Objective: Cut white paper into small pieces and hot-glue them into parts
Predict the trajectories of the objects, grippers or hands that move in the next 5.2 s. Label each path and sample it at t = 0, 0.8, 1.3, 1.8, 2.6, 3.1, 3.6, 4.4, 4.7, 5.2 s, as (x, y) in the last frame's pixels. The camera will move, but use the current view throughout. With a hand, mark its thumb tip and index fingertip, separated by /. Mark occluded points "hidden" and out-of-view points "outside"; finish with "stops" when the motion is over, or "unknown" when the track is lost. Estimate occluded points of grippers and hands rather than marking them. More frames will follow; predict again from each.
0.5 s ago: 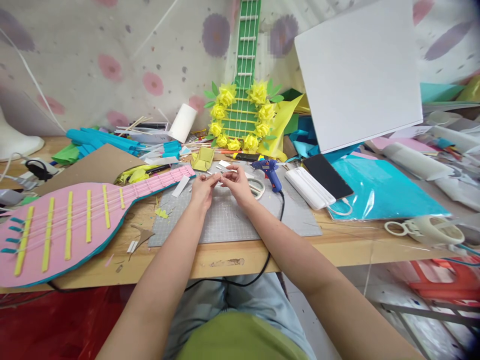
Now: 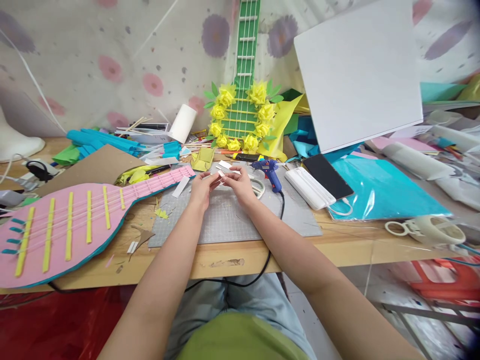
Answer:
blue hot glue gun: (269, 170) (269, 170) (267, 164) (250, 174) (250, 174) (250, 173) (251, 173) (275, 163) (271, 167) (271, 167)
small white paper piece: (221, 175) (211, 173) (215, 176) (216, 176) (216, 177) (217, 177) (219, 177) (215, 173) (214, 174) (218, 177)
left hand: (218, 173)/(210, 174) (210, 173)/(198, 175) (214, 175)/(203, 175) (214, 174)/(202, 175) (215, 174)/(205, 176) stops
right hand: (222, 178)/(231, 170) (304, 135)/(299, 141) (260, 170)/(265, 171) (240, 182)/(240, 179) (240, 182)/(238, 178) (240, 181)/(239, 177) (241, 180)/(240, 176) (265, 166)/(269, 173) (272, 159)/(288, 151) (224, 189)/(227, 187)

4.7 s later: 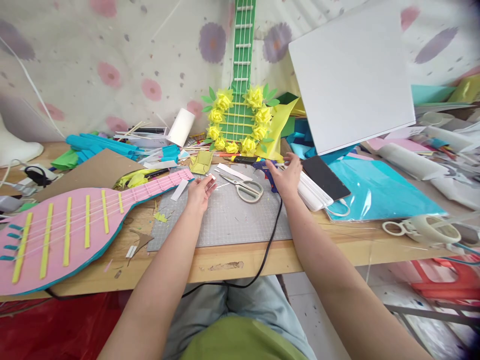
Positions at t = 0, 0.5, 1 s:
right hand: (269, 161)/(286, 154) (222, 192)/(225, 190) (228, 188)/(227, 190)

